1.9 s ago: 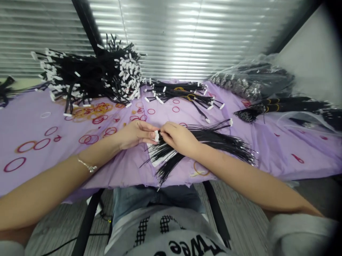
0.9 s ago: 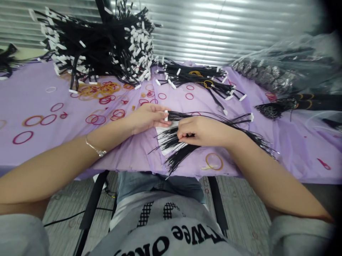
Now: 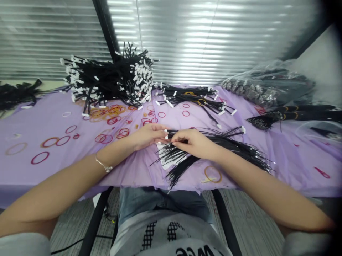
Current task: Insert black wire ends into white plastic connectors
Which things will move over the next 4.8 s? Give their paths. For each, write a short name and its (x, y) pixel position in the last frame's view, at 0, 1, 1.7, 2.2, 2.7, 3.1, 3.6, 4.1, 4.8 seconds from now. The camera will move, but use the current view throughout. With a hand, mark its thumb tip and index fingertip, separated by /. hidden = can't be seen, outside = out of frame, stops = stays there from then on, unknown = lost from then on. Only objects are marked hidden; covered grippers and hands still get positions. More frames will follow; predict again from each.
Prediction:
right hand: (175, 144)/(172, 145) (184, 139)/(183, 142) (183, 140)/(182, 142) (182, 139)/(180, 141) (181, 140)/(179, 143) (176, 138)/(176, 142) (175, 139)/(174, 143) (180, 157)/(181, 161) (181, 152)/(181, 156)

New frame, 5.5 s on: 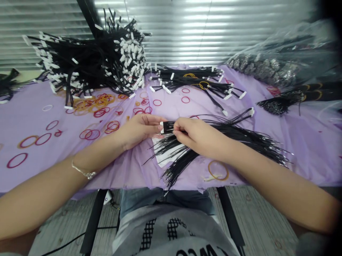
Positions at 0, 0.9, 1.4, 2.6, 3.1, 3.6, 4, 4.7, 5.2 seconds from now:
left hand: (166, 129)/(170, 122) (165, 130)/(169, 123) (165, 131)/(170, 125) (165, 131)/(169, 124) (166, 131)/(169, 125) (167, 131)/(169, 125) (166, 136)/(170, 125) (166, 134)/(170, 125) (166, 132)/(169, 125)

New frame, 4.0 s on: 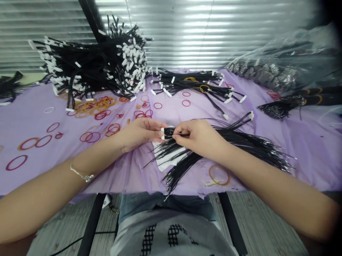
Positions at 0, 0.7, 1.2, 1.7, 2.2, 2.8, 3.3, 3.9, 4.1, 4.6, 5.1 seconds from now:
right hand: (177, 138)/(175, 141) (178, 137)/(176, 140) (176, 135)/(173, 138) (170, 136)/(169, 140) (170, 138)/(168, 142) (168, 137)/(167, 140) (177, 135)/(175, 138) (172, 136)/(173, 138) (172, 138)/(174, 140) (173, 135)/(172, 139) (170, 134)/(170, 138)

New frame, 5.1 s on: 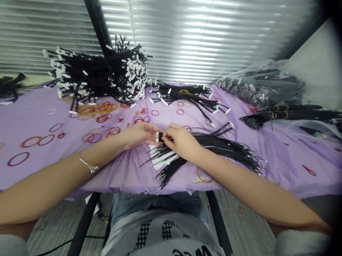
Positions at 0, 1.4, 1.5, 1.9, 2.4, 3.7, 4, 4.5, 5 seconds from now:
wide black wire harness with white connectors: (197, 135) (195, 134) (195, 134) (196, 134) (197, 135) (195, 135) (196, 135) (186, 130) (194, 114)
left hand: (161, 139)/(163, 134) (158, 136)/(162, 132) (159, 137)/(163, 132) (159, 137)/(163, 132) (159, 139)/(163, 134) (159, 140)/(163, 134) (160, 138)/(163, 132) (160, 126)/(160, 117) (178, 189)/(187, 157)
right hand: (165, 138)/(164, 141) (169, 150)/(167, 151) (171, 146)/(171, 149) (169, 141)/(167, 143) (173, 142)/(172, 145) (169, 142)/(169, 146) (170, 144)/(166, 142) (169, 143)/(166, 122) (180, 109)/(179, 113)

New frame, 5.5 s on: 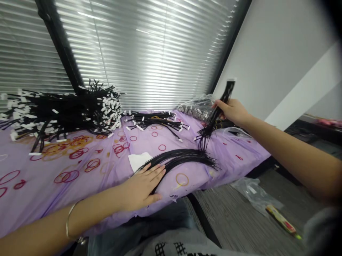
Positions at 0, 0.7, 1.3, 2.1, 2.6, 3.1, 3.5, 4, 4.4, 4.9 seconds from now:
wide black wire harness with white connectors: (215, 116) (257, 122) (260, 118) hidden hidden hidden hidden hidden hidden hidden
thin black wire harness with white connectors: hidden hidden hidden hidden hidden (166, 126) (158, 119) (149, 136) (157, 140) (159, 139)
right hand: (217, 101)/(213, 108) (264, 114)/(255, 118) (280, 106)/(269, 112) (178, 136)/(167, 142) (192, 137)/(191, 135) (159, 125)/(158, 122) (161, 114)/(157, 114) (165, 115)/(165, 113) (149, 140)/(142, 135) (160, 144)/(159, 140)

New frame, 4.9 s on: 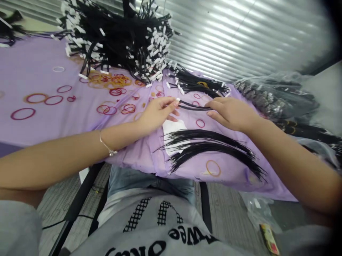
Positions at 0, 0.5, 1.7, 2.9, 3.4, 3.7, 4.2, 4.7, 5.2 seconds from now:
thin black wire harness with white connectors: (209, 109) (209, 112) (203, 116) (207, 112) (210, 112) (212, 112) (219, 118) stops
left hand: (179, 101)/(181, 106) (178, 109)/(179, 111) (177, 108)/(177, 112) (179, 114)/(178, 115) (180, 116)/(179, 116) (180, 113)/(180, 117) (191, 123)/(191, 126) stops
right hand: (207, 115)/(203, 111) (191, 154)/(188, 156) (202, 150)/(198, 150) (185, 143)/(183, 144) (183, 144)/(183, 147) (186, 135)/(182, 134) (199, 122)/(199, 127) (201, 124)/(202, 128) (202, 125)/(202, 129)

